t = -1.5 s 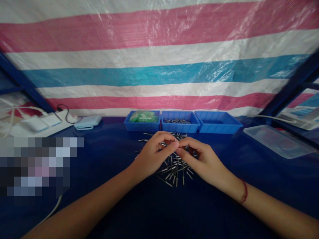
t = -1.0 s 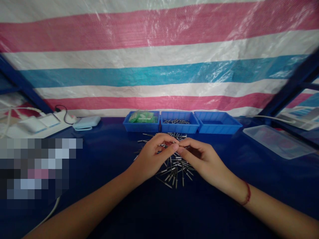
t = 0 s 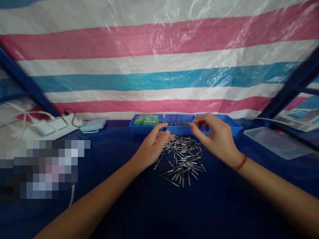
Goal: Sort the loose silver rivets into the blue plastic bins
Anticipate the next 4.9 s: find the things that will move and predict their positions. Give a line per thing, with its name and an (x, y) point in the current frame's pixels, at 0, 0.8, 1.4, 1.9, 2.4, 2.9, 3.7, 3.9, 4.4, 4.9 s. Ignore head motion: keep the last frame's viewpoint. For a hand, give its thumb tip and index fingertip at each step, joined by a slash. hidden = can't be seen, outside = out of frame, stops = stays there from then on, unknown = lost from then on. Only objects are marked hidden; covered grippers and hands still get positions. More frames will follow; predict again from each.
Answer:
pile of loose silver rivets: (180, 157) (180, 157) (180, 157) (180, 157) (180, 157) (180, 157) (170, 156) (170, 156) (169, 156) (167, 155)
left hand: (168, 132)/(169, 126) (158, 133)/(163, 131) (168, 153)/(169, 153) (156, 147)/(160, 145) (154, 147)/(156, 145) (149, 145)/(151, 142) (138, 147)/(141, 150) (138, 147)/(141, 150) (138, 148)/(140, 152) (139, 149)/(139, 154)
right hand: (191, 125)/(192, 126) (187, 146)/(183, 146) (185, 152)/(183, 153) (198, 144)/(191, 146) (206, 138)/(200, 143) (203, 141)/(198, 144) (186, 170)/(177, 145) (186, 178)/(174, 145) (185, 181)/(172, 148) (184, 176)/(171, 151)

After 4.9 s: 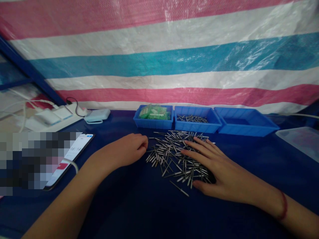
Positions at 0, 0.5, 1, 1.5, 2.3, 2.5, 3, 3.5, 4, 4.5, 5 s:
pile of loose silver rivets: (176, 156) (176, 154) (179, 144) (186, 149) (194, 161) (192, 150) stops
silver rivet: hidden hidden hidden (200, 143) (210, 138) (198, 157) (197, 160) (198, 156) (213, 159) hidden hidden
silver rivet: hidden hidden hidden hidden (168, 188) (168, 188) (168, 188) (168, 188) (168, 188) (168, 188) (166, 177)
left hand: (144, 147)/(144, 152) (143, 138)/(145, 141) (202, 193)/(195, 151) (184, 160)/(176, 136) (184, 150)/(188, 138) (197, 162)/(198, 151) (193, 157)/(193, 155) (191, 155)/(193, 153) (191, 156)/(197, 153) (174, 154)/(173, 159) (165, 185)/(153, 188)
right hand: (195, 183)/(182, 152) (196, 171)/(182, 153) (197, 158)/(187, 153) (201, 147)/(199, 144) (213, 148)/(209, 136) (200, 162)/(197, 155) (199, 165)/(193, 168) (204, 161)/(202, 160) (220, 161)/(219, 160) (237, 120)/(236, 127) (233, 123)/(231, 121)

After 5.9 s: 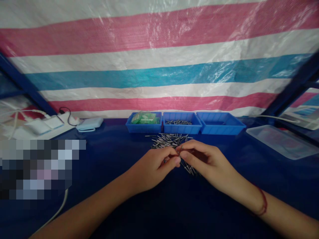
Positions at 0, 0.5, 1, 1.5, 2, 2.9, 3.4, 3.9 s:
silver rivet: (178, 155) (180, 156) (180, 155) (177, 150) (215, 109) hidden hidden hidden
left hand: (178, 158)/(178, 165) (185, 160)/(185, 165) (184, 159)/(184, 163) (175, 154)/(177, 153) (171, 149)/(172, 146) (157, 150)/(159, 148) (158, 140)/(158, 143) (176, 153)/(178, 157)
right hand: (181, 153)/(177, 153) (181, 154)/(179, 156) (183, 155)/(177, 154) (180, 154)/(178, 156) (217, 116)/(216, 120) (189, 144)/(186, 144) (184, 149)/(180, 150) (181, 151)/(179, 151)

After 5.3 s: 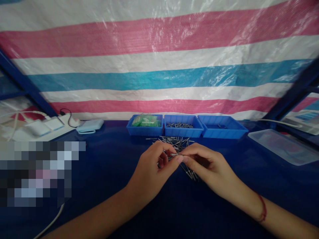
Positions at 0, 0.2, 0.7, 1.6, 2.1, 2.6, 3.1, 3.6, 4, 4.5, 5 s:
silver rivet: (177, 155) (189, 134) hidden hidden hidden hidden hidden hidden hidden hidden hidden
silver rivet: hidden hidden hidden hidden (181, 158) (182, 158) (179, 157) (197, 128) hidden hidden hidden
left hand: (178, 157)/(175, 156) (178, 154)/(174, 149) (161, 147)/(163, 148) (163, 157)/(161, 160) (182, 161)/(183, 166) (185, 162)/(186, 172) (181, 161)/(181, 160) (179, 158)/(177, 146) (173, 159)/(177, 150) (165, 164)/(160, 163) (158, 156)/(157, 161)
right hand: (182, 158)/(179, 160) (197, 139)/(193, 143) (215, 122)/(212, 131) (184, 154)/(184, 160) (185, 158)/(183, 160) (185, 159)/(184, 160) (186, 158)/(184, 156) (205, 134)/(202, 135) (219, 124)/(220, 123) (188, 161)/(180, 154) (185, 166)/(177, 163)

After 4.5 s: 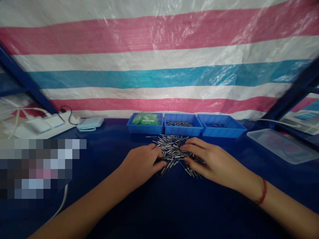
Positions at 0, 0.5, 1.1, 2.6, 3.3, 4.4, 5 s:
left hand: (165, 161)/(160, 160) (158, 154)/(157, 158) (177, 157)/(180, 156) (178, 155)/(182, 155) (177, 165)/(174, 158) (176, 156)/(179, 158) (180, 156)/(178, 151)
right hand: (188, 158)/(179, 151) (184, 162)/(176, 160) (181, 163)/(176, 166) (180, 161)/(177, 164) (215, 123)/(214, 126) (181, 160)/(177, 158) (184, 161)/(179, 163)

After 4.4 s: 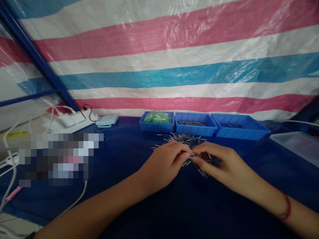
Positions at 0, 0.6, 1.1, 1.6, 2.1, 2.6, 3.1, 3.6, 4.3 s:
left hand: (189, 154)/(193, 156) (193, 154)/(192, 149) (194, 152)/(195, 152) (194, 152)/(196, 152) (192, 152)/(196, 152) (191, 154)/(193, 149) (186, 168)/(181, 165) (183, 155)/(183, 158) (194, 159)/(194, 161)
right hand: (194, 157)/(190, 156) (198, 159)/(193, 161) (195, 159)/(191, 164) (195, 161)/(192, 167) (194, 158)/(192, 164) (205, 150)/(203, 154) (232, 121)/(232, 116) (197, 155)/(193, 150) (194, 156)/(190, 155)

